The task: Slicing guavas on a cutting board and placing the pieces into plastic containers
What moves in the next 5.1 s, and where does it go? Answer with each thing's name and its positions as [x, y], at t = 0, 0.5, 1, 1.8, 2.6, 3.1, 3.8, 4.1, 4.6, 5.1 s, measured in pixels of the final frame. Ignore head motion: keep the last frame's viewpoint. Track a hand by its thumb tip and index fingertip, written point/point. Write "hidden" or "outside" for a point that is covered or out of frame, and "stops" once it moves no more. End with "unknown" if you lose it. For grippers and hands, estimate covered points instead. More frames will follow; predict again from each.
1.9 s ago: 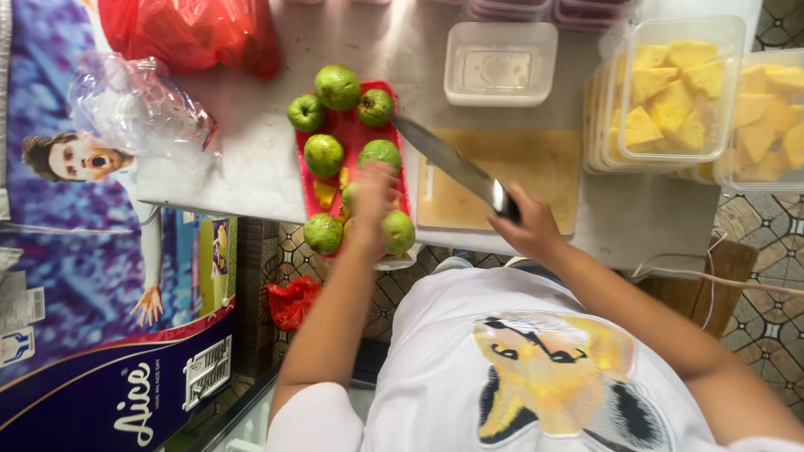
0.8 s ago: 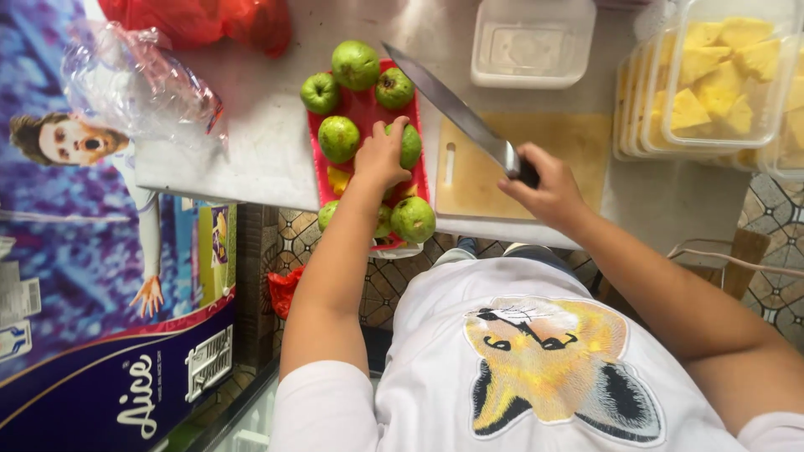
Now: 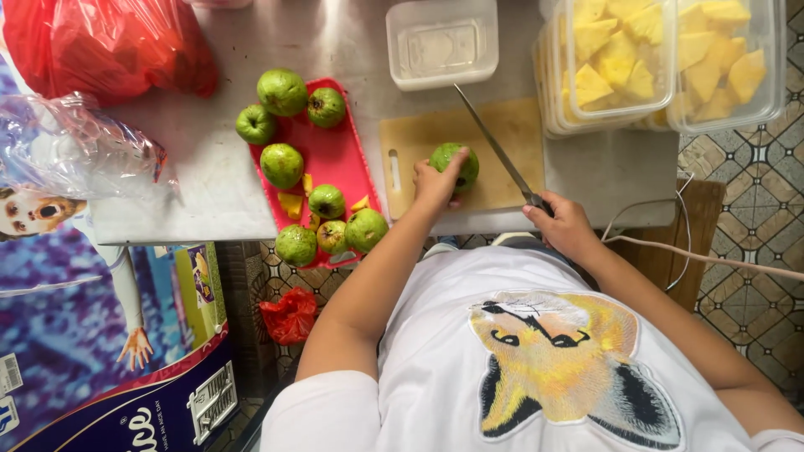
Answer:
kitchen knife with black handle: [505, 154] [505, 155] [492, 165] [497, 172] [490, 170] [486, 174] [474, 175] [480, 178] [463, 169] [475, 140]
green guava with pink flesh: [455, 166] [479, 172] [467, 166] [468, 161] [467, 156] [465, 148] [454, 188] [455, 188] [455, 185] [427, 171]
left hand: [468, 150]/[431, 163] [499, 194]/[467, 155] [484, 178]/[448, 151] [474, 188]/[459, 121] [474, 193]/[461, 127] [488, 182]/[442, 124] [476, 212]/[429, 175] [479, 202]/[431, 172] [477, 204]/[433, 171] [463, 186]/[396, 163]
right hand: [529, 209]/[531, 212] [535, 210]/[537, 208] [538, 204]/[540, 195] [527, 201]/[544, 192] [522, 190]/[532, 186] [511, 193]/[519, 185] [522, 199]/[533, 191] [523, 208]/[537, 202] [502, 200]/[512, 194] [514, 181]/[529, 176]

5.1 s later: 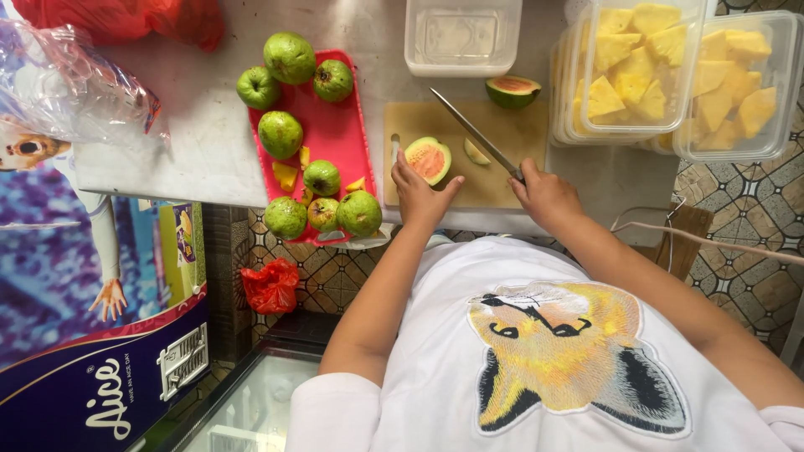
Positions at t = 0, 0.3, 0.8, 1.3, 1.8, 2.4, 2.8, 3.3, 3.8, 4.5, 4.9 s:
kitchen knife with black handle: [480, 136] [469, 158] [464, 159] [472, 143] [525, 147] [521, 152] [536, 155] [543, 163] [569, 192] [571, 195] [546, 178]
guava half: [513, 90] [513, 90] [513, 90] [513, 90] [513, 90] [513, 90] [513, 90] [513, 90] [517, 89] [522, 92] [512, 156]
guava end trimmings: [476, 152] [476, 152] [476, 152] [467, 139] [456, 129] [445, 117] [438, 110] [330, 150] stops
left hand: [461, 180]/[397, 148] [454, 182]/[414, 139] [453, 176]/[416, 139] [456, 177]/[414, 128] [477, 152]/[480, 152] [472, 146]/[476, 148] [432, 118]/[436, 106] [507, 126]/[461, 95] [530, 106]/[487, 82] [541, 117]/[498, 83] [522, 187]/[489, 126]
right hand: [512, 182]/[527, 180] [503, 199]/[519, 197] [499, 199]/[512, 195] [503, 192]/[517, 189] [545, 205]/[556, 202] [541, 205]/[551, 202] [549, 204]/[560, 202] [552, 218]/[559, 218] [572, 243]/[580, 241] [575, 246]/[587, 242] [567, 234]/[579, 232]

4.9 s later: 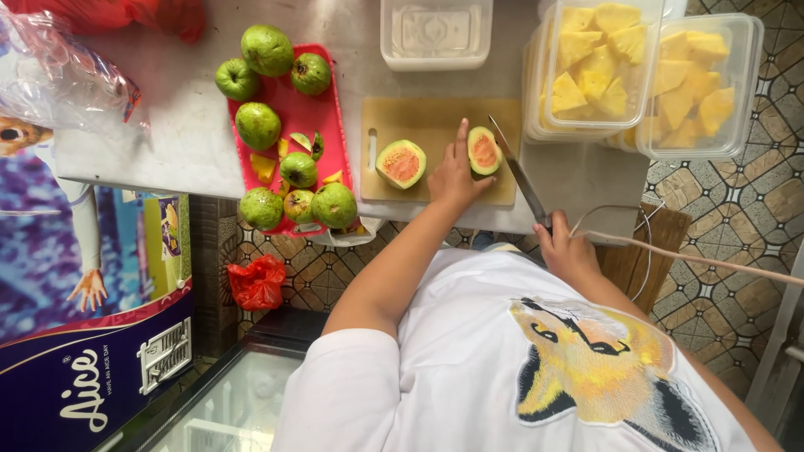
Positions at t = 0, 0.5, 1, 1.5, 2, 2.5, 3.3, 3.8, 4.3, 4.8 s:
kitchen knife with black handle: [519, 173] [516, 171] [511, 165] [504, 151] [501, 161] [500, 165] [514, 150] [529, 151] [476, 173] [478, 206]
guava half: [484, 151] [478, 151] [484, 145] [469, 137] [472, 146] [468, 146] [442, 147] stops
guava rind trimming: hidden hidden hidden [498, 136] [498, 136] [498, 136] [502, 131] [504, 127] [289, 110] [289, 110]
left hand: [494, 182]/[462, 120] [485, 182]/[460, 124] [494, 175]/[468, 124] [473, 168]/[448, 111] [477, 179]/[454, 126] [477, 180]/[457, 128] [489, 136]/[490, 124] [494, 119]/[495, 116] [408, 164]/[369, 123] [402, 196]/[394, 142]
right hand: [538, 230]/[550, 228] [541, 225]/[555, 222] [533, 214]/[546, 212] [522, 202]/[536, 201] [526, 213]/[539, 211] [525, 215]/[539, 214] [526, 203]/[538, 201] [536, 204]/[547, 201] [506, 217]/[513, 213] [516, 237]/[523, 231]

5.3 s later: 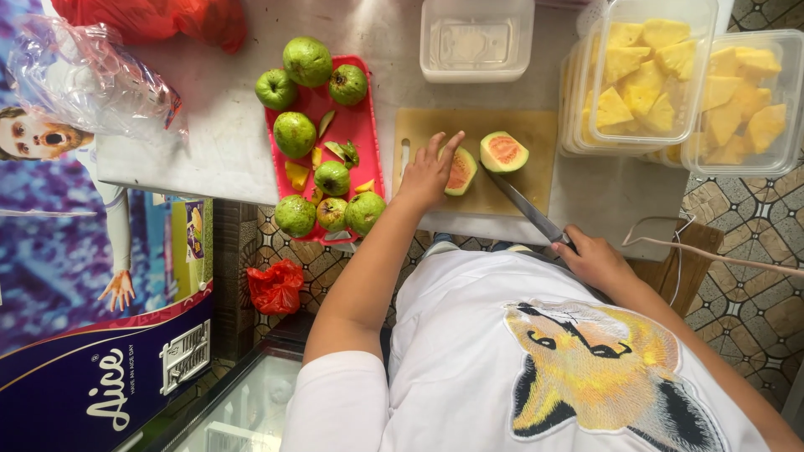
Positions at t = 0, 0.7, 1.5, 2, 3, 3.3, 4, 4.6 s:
kitchen knife with black handle: [528, 211] [530, 215] [524, 191] [485, 193] [469, 181] [461, 174] [471, 147] [460, 179]
left hand: [434, 197]/[456, 135] [465, 200]/[430, 146] [475, 205]/[442, 155] [475, 205]/[440, 163] [472, 202]/[437, 168] [469, 202]/[437, 168] [460, 210]/[430, 167] [464, 199]/[431, 160]
right hand: [556, 246]/[563, 237] [564, 255]/[571, 251] [553, 238]/[565, 237] [520, 236]/[531, 234] [500, 227]/[513, 226] [490, 217]/[503, 217] [497, 191]/[512, 191] [489, 224]/[506, 226]

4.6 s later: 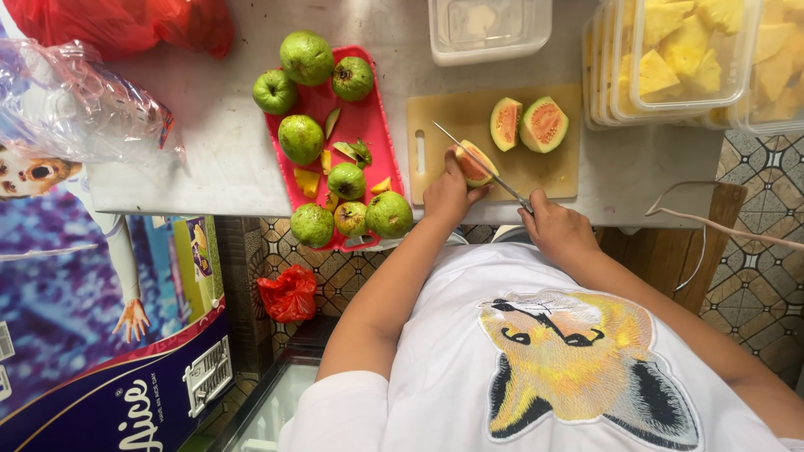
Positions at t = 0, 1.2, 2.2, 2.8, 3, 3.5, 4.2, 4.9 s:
kitchen knife with black handle: [484, 167] [475, 146] [457, 29] [471, 8] [469, 7] [472, 12] [487, 9] [480, 165]
thin guava slice: hidden [491, 145] [496, 25] outside outside outside [482, 10] [482, 10]
left hand: [489, 187]/[448, 150] [487, 189]/[450, 145] [465, 157]/[442, 136] [450, 161]/[435, 142] [456, 161]/[441, 142] [451, 169]/[438, 152] [439, 95]/[427, 79] [483, 189]/[448, 144]
right hand: [521, 211]/[538, 211] [507, 189]/[522, 187] [497, 98]/[520, 89] [508, 70]/[499, 30] [510, 66]/[489, 23] [517, 62]/[488, 17] [502, 48]/[514, 34] [516, 213]/[525, 208]

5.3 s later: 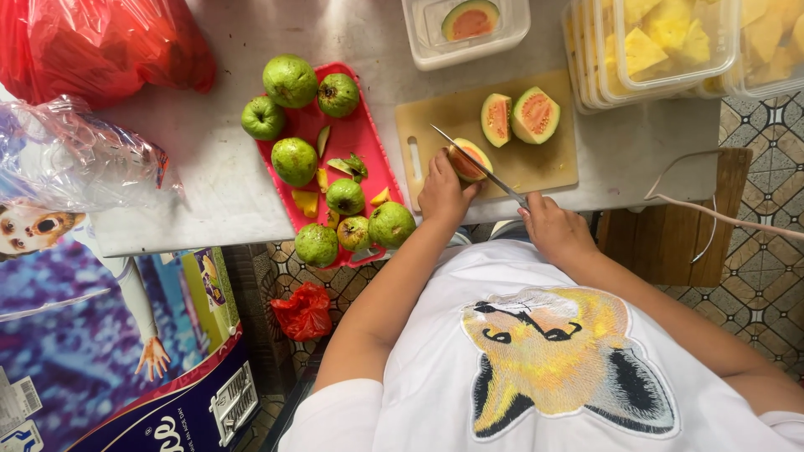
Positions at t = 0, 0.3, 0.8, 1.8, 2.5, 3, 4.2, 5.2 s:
kitchen knife with black handle: [480, 167] [479, 164] [462, 148] [471, 158] [456, 148] [457, 153] [491, 129] [545, 60]
green guava with pink flesh: [469, 159] [470, 159] [470, 158] [463, 162] [465, 163] [464, 161] [466, 158] [449, 32]
thin guava slice: hidden hidden [476, 152] [478, 145] [478, 145] [478, 145] [472, 145] outside
left hand: [482, 186]/[444, 150] [479, 183]/[447, 149] [479, 183]/[448, 150] [476, 182]/[442, 149] [476, 183]/[444, 152] [478, 182]/[442, 151] [472, 187]/[461, 133] [498, 136]/[482, 69]
right hand: [523, 213]/[533, 206] [519, 213]/[528, 210] [505, 197]/[512, 193] [511, 208]/[521, 204] [493, 197]/[501, 190] [497, 196]/[507, 188] [477, 189]/[476, 168] [529, 105]/[527, 101]

